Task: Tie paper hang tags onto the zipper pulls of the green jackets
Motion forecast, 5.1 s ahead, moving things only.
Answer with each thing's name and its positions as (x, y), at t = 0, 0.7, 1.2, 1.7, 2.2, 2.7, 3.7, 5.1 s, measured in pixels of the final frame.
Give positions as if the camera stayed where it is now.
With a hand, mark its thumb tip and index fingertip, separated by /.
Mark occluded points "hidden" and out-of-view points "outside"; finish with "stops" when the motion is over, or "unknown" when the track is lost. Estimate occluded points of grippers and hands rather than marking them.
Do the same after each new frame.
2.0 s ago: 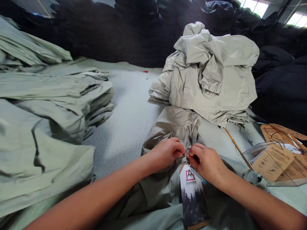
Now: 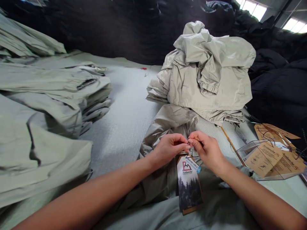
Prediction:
forest-print hang tag bundle: (189, 184) (189, 181) (189, 181) (189, 181) (189, 181) (189, 181) (188, 180) (190, 170)
left hand: (190, 146)/(188, 147) (193, 144)/(192, 143) (192, 143)/(190, 148) (193, 147)/(189, 153) (194, 148)/(190, 153) (193, 145)/(191, 150) (189, 157)/(190, 152) (189, 141)/(182, 146)
right hand: (191, 139)/(188, 140) (190, 136)/(187, 122) (192, 138)/(188, 138) (190, 140)/(190, 141) (189, 144)/(190, 143) (192, 142)/(188, 140) (198, 131)/(199, 132) (187, 150)/(186, 149)

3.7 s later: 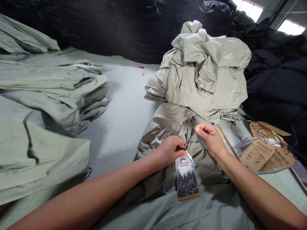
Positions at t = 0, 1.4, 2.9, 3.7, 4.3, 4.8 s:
forest-print hang tag bundle: (186, 176) (188, 166) (185, 172) stops
left hand: (187, 154)/(188, 149) (187, 139)/(180, 143) (183, 140)/(185, 140) (185, 141)/(184, 142) stops
right hand: (196, 129)/(197, 130) (185, 146)/(184, 146) (187, 139)/(185, 139) (185, 141)/(186, 142) stops

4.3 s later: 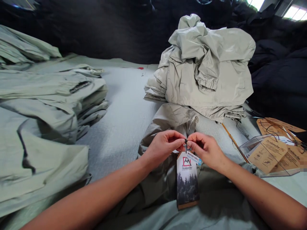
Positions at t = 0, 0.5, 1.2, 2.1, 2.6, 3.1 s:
right hand: (188, 143)/(188, 146) (187, 143)/(187, 144) (181, 151)/(185, 149) (183, 147)/(185, 154) (181, 147)/(183, 153) (183, 147)/(181, 151)

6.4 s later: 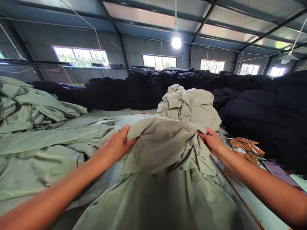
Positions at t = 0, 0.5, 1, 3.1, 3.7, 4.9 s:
green jacket: (166, 169) (178, 132) (186, 112) (191, 107) stops
green jacket: (46, 163) (46, 163) (46, 163) (46, 163) outside (180, 207)

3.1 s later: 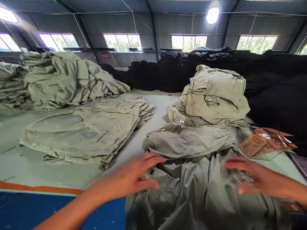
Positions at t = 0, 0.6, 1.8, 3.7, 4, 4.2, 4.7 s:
green jacket: (197, 176) (193, 175) (197, 155) (178, 154) stops
forest-print hang tag bundle: hidden hidden hidden (256, 137) (253, 133) (249, 128) (198, 145)
left hand: (158, 186)/(164, 164) (157, 194)/(165, 184) (183, 151)/(191, 140) (254, 139)/(256, 135) (254, 128)/(256, 126) (249, 126)/(251, 121) (202, 132)/(200, 133)

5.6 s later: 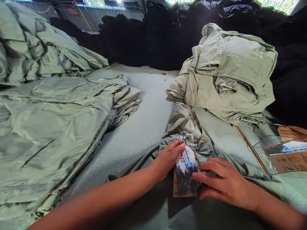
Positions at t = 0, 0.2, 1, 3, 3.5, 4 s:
green jacket: (175, 201) (175, 201) (175, 201) (179, 159) (179, 163) (179, 164)
forest-print hang tag bundle: (186, 172) (186, 172) (198, 180) (199, 177) (202, 182) (202, 177)
left hand: (190, 145)/(186, 150) (189, 147)/(185, 151) (198, 153)/(194, 158) unknown
right hand: (203, 196)/(194, 176) (206, 186)/(198, 178) (204, 152)/(201, 150) (199, 159)/(204, 167) (198, 147)/(198, 153) (198, 142)/(193, 146)

